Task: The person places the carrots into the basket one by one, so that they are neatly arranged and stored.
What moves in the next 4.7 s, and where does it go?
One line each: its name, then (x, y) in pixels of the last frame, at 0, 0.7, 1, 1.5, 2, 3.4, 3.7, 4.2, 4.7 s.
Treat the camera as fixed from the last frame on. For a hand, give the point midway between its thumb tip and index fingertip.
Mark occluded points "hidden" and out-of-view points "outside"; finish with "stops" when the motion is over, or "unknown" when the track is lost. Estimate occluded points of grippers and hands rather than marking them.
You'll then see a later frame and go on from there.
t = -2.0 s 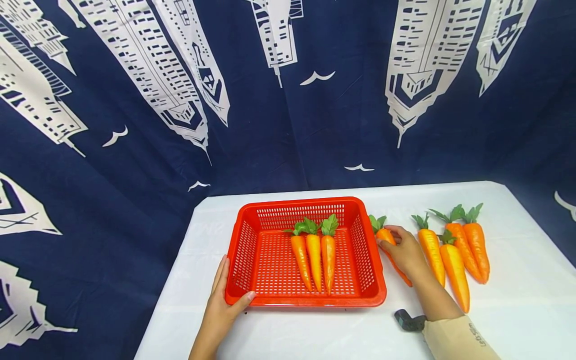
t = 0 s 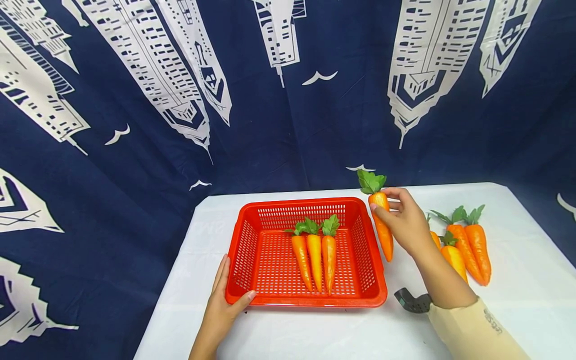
orange toy carrot with green leaves: (383, 221) (353, 212) (339, 212) (317, 223) (311, 233) (303, 256) (304, 261) stops
right hand: (383, 198) (352, 189) (340, 190) (320, 205) (316, 217) (307, 244) (308, 247) (315, 245) (316, 227)

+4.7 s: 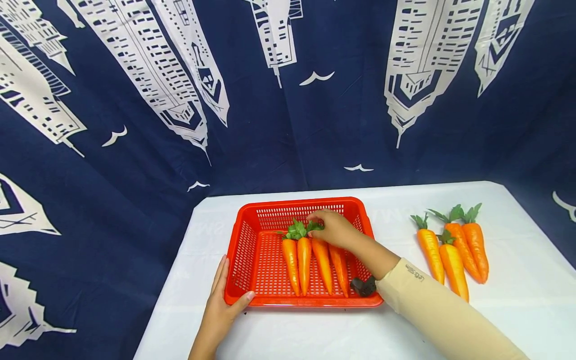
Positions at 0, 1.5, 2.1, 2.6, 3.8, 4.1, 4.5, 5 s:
yellow-orange toy carrot with green leaves: (431, 253) (431, 253) (431, 253) (431, 253) (412, 253) (409, 254) (409, 252) (406, 249)
right hand: (314, 226) (388, 195) (417, 208) (428, 219) (415, 235) (410, 239) (409, 239) (407, 232)

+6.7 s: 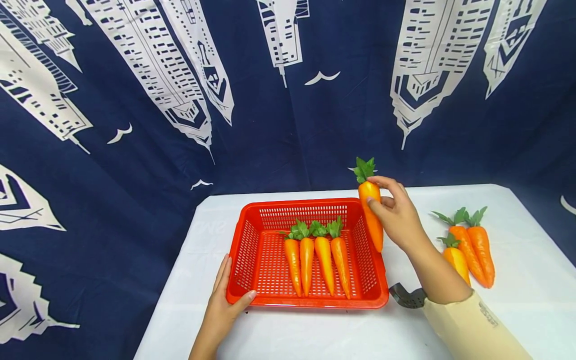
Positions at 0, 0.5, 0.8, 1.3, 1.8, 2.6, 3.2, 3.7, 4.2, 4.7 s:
yellow-orange toy carrot with green leaves: (373, 212) (346, 219) (331, 226) (318, 240) (315, 250) (306, 263) stops
right hand: (373, 187) (346, 197) (330, 206) (320, 224) (317, 235) (313, 247) (311, 231) (317, 215) (343, 205) (375, 206)

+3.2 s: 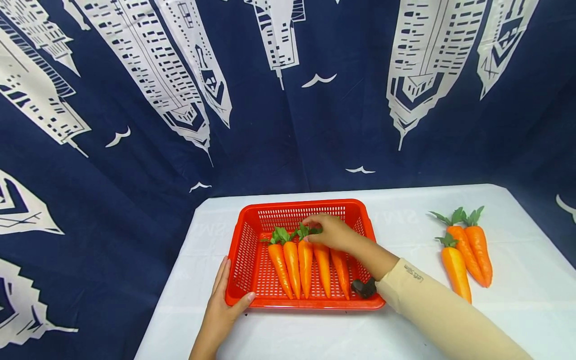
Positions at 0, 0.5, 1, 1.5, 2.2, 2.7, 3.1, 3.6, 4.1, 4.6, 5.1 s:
yellow-orange toy carrot with green leaves: (456, 274) (456, 274) (456, 274) (456, 274) (456, 274) (456, 274) (456, 274) (456, 275) (451, 272) (447, 271) (443, 273)
right hand: (309, 232) (315, 216) (341, 206) (372, 207) (415, 227) (443, 240) (456, 247) (461, 251) (447, 252) (442, 253) (440, 253)

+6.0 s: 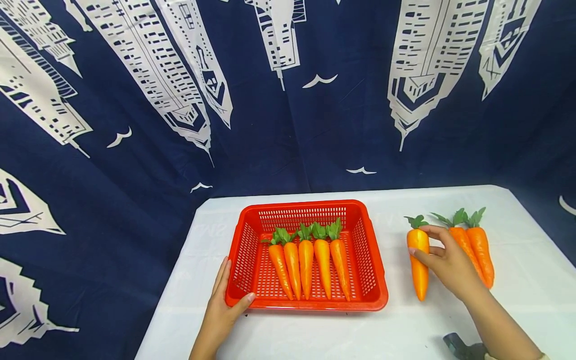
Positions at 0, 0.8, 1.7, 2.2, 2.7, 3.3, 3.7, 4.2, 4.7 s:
yellow-orange toy carrot with green leaves: (419, 259) (397, 235) (355, 213) (332, 215) (318, 226) (313, 247) (308, 251) (304, 260) (304, 264)
right hand: (420, 238) (399, 212) (363, 193) (337, 198) (321, 208) (315, 233) (312, 237) (308, 245) (310, 249)

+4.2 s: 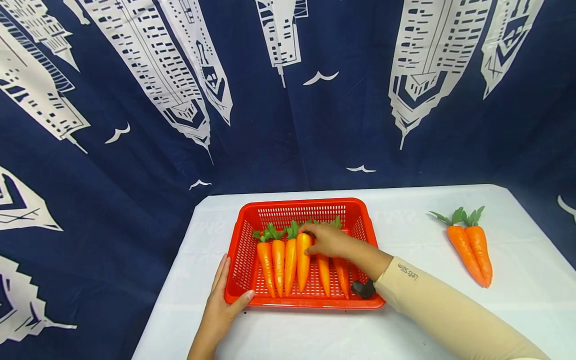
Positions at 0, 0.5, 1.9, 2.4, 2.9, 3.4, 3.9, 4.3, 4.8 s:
right hand: (308, 243) (309, 247) (331, 210) (361, 205) (396, 208) (440, 207) (462, 216) (460, 223) (450, 230)

